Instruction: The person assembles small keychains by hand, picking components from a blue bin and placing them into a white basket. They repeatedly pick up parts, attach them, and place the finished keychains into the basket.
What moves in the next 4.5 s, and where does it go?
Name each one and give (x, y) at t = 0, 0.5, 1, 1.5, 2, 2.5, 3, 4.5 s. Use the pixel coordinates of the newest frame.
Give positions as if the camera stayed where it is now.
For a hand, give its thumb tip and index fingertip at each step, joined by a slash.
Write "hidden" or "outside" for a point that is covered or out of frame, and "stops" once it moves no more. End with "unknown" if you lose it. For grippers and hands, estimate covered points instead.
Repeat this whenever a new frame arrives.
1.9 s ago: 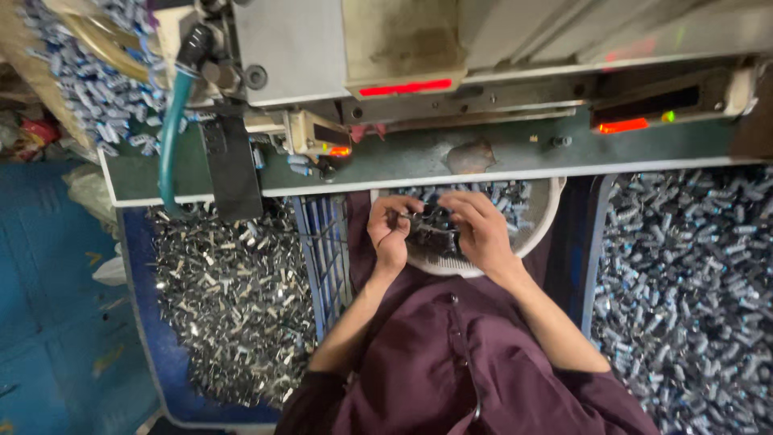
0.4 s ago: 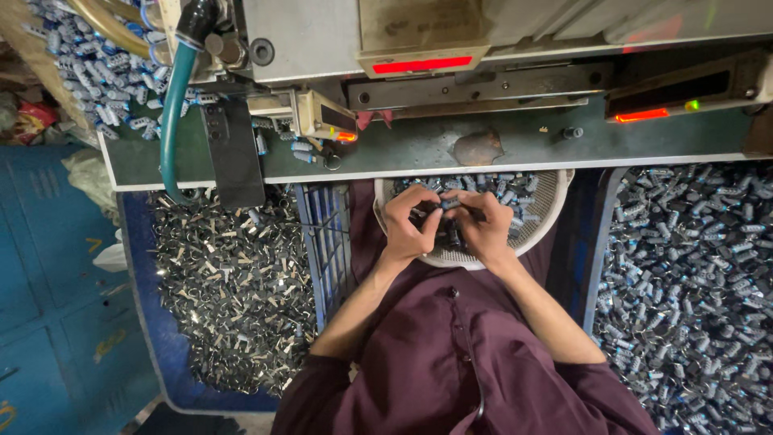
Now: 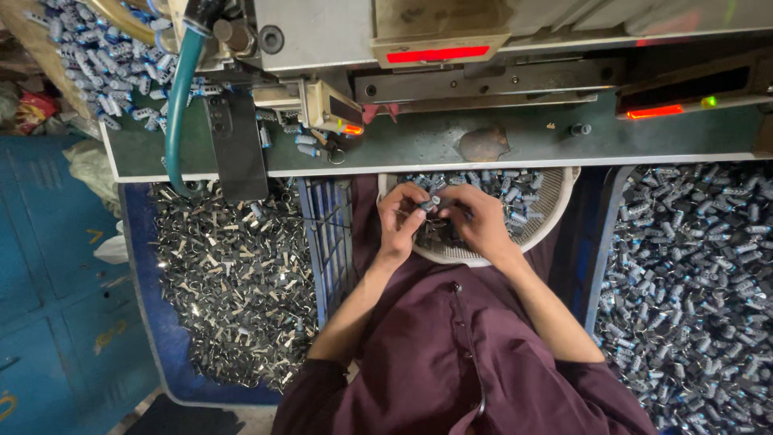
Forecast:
small blue-grey keychain piece: (432, 202) (448, 199) (495, 185) hidden hidden hidden hidden hidden
bunch of black metal clips: (405, 215) (424, 217) (412, 222) (404, 213) (405, 212) (421, 213) (418, 210) (407, 213)
right hand: (448, 212)/(446, 191) (456, 201)/(459, 188) (494, 184)/(506, 173) (509, 43)/(497, 43) (454, 207)/(439, 190) (456, 205)/(444, 197) (451, 210)/(451, 203) (468, 213)/(440, 190)

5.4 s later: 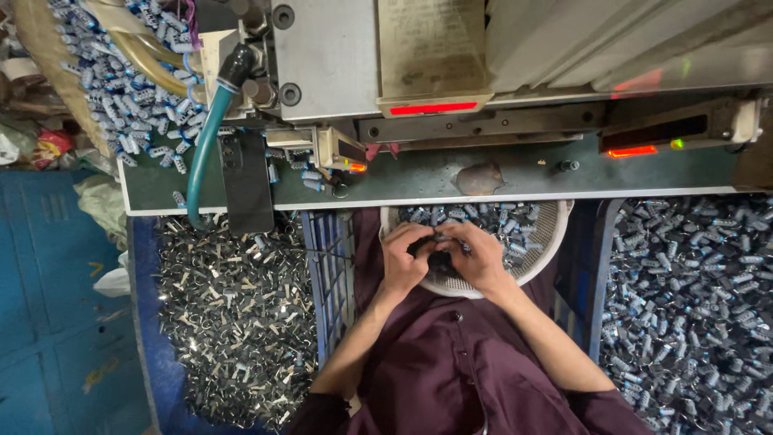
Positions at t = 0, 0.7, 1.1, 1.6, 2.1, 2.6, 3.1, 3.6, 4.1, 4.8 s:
small blue-grey keychain piece: hidden hidden hidden (443, 235) (438, 239) (497, 210) (511, 127) (438, 254) (451, 266) (458, 262)
bunch of black metal clips: (417, 247) (411, 235) (400, 235) (410, 247) (408, 249) (402, 243) (407, 249) hidden hidden hidden
left hand: (429, 241)/(431, 230) (426, 233)/(424, 230) (415, 229)/(413, 226) (431, 243)/(419, 229) (429, 246)/(423, 234) (441, 239)/(418, 249) (432, 245)/(425, 241) (448, 251)/(440, 242) (434, 265)/(462, 258) (456, 258)/(467, 252)
right hand: (451, 238)/(449, 231) (495, 100)/(479, 103) (460, 232)/(451, 227) (452, 230)/(451, 223) (452, 234)/(453, 233) (481, 223)/(506, 195) (504, 136)/(545, 119) (446, 247)/(449, 241) (444, 263)/(441, 262) (454, 262)/(447, 259)

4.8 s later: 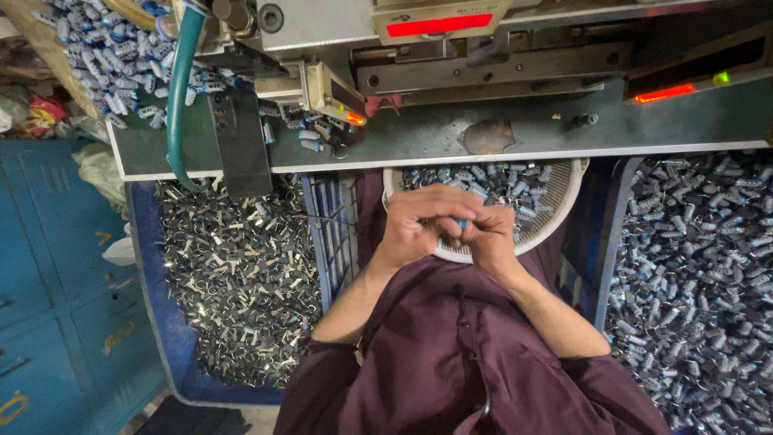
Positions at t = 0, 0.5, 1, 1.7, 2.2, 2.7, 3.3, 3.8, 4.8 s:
thin black earphone cable: (484, 384) (484, 384) (484, 384) hidden hidden hidden hidden (582, 327) (567, 279)
left hand: (462, 218)/(473, 212) (409, 203)/(408, 195) (436, 200)/(439, 185) (432, 193)/(431, 190) (433, 196)/(423, 190) (428, 202)/(419, 197) (433, 200)/(428, 190) (437, 199)/(432, 192) (440, 201)/(434, 192)
right hand: (459, 225)/(452, 221) (538, 190)/(539, 173) (452, 201)/(446, 184) (493, 168)/(502, 164) (516, 42)/(501, 38) (451, 200)/(443, 192) (474, 300)/(452, 260) (680, 287)/(660, 294) (643, 239)/(609, 237)

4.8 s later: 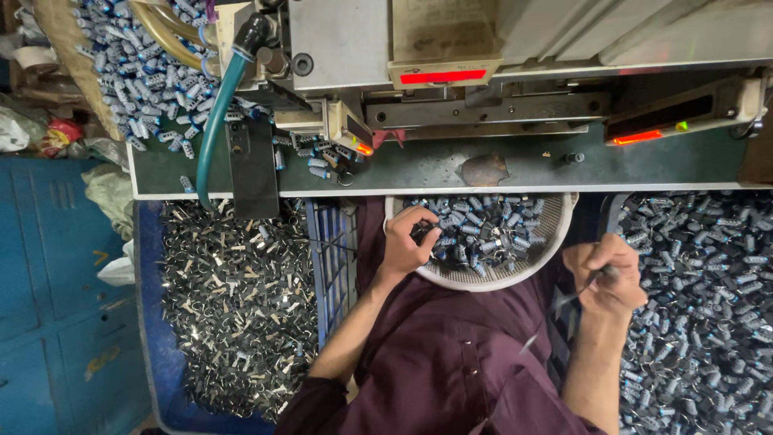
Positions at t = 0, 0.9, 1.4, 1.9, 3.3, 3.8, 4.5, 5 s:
bunch of black metal clips: (422, 231) (429, 240) (408, 239) hidden hidden hidden hidden hidden
left hand: (437, 230)/(432, 221) (443, 245)/(437, 223) (415, 234)/(407, 218) (326, 238)/(314, 238) (257, 219)/(269, 224) (269, 221)/(276, 220) (275, 221)/(275, 219) (278, 219)/(276, 220)
right hand: (630, 272)/(598, 269) outside/(684, 429) unknown

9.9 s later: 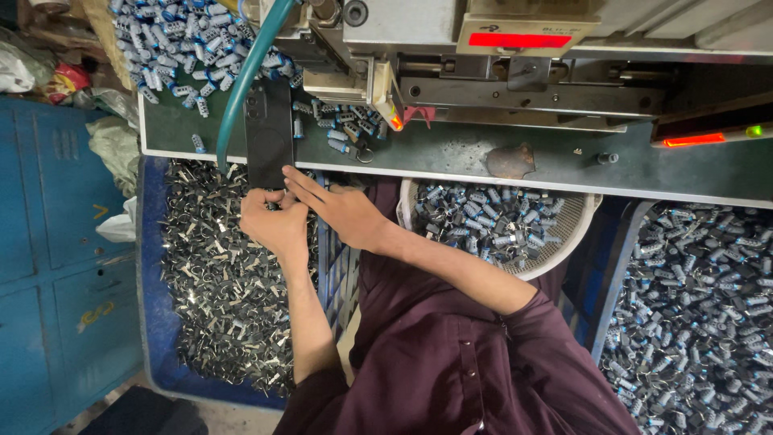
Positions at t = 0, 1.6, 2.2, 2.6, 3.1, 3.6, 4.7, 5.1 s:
small blue-grey keychain piece: hidden hidden hidden hidden hidden hidden (467, 209) (542, 175)
right hand: (338, 217)/(287, 178) (390, 272)/(380, 261) (423, 262)/(422, 255) (434, 262)/(430, 254) (440, 263)/(436, 256) (470, 233)/(473, 222) (465, 216)/(469, 201) (540, 171)/(563, 172)

